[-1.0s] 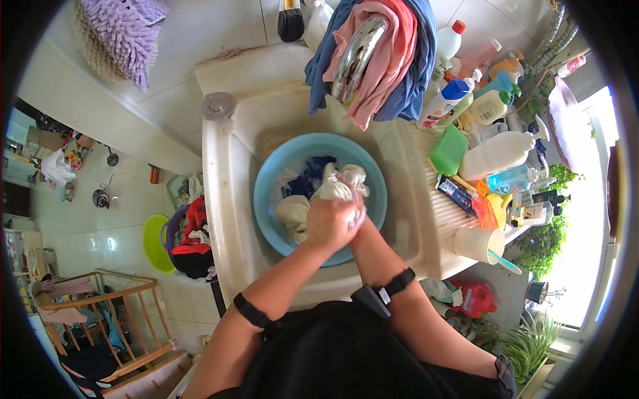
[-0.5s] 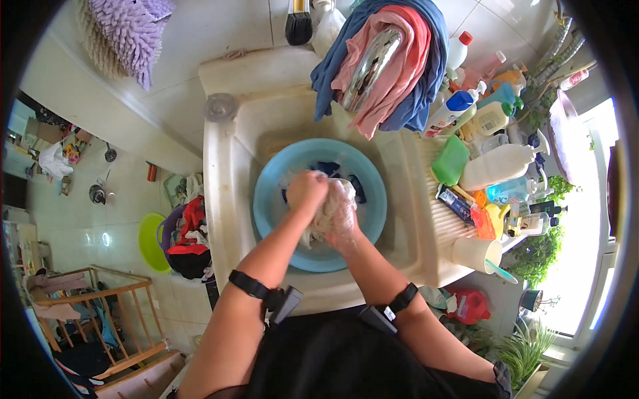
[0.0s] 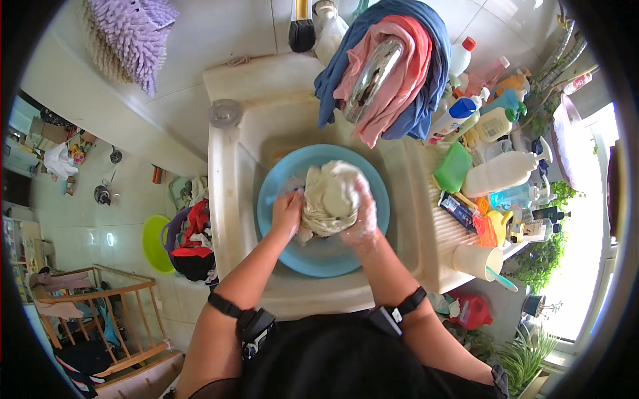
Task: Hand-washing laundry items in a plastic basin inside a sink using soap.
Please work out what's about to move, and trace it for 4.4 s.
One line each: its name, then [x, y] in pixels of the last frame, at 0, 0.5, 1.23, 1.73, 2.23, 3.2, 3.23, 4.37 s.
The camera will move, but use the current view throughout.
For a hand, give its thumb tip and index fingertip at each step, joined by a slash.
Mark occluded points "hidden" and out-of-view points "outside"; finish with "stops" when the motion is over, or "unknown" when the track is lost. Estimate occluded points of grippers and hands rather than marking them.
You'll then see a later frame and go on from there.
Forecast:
cream garment with navy print: [329, 199] [325, 198] [323, 199] [320, 199] [325, 207] [304, 202] [303, 201] [320, 205]
left hand: [305, 193]/[309, 199] [285, 194]/[297, 190] [246, 190]/[266, 178] [227, 191]/[257, 176] [305, 202]/[318, 191] [253, 186]/[264, 172] [256, 186]/[268, 173] [319, 208]/[311, 198]
right hand: [359, 178]/[333, 172] [372, 183]/[357, 177] [393, 194]/[387, 165] [410, 181]/[394, 164] [343, 179]/[319, 176] [376, 183]/[354, 180] [372, 184]/[346, 183] [358, 176]/[343, 186]

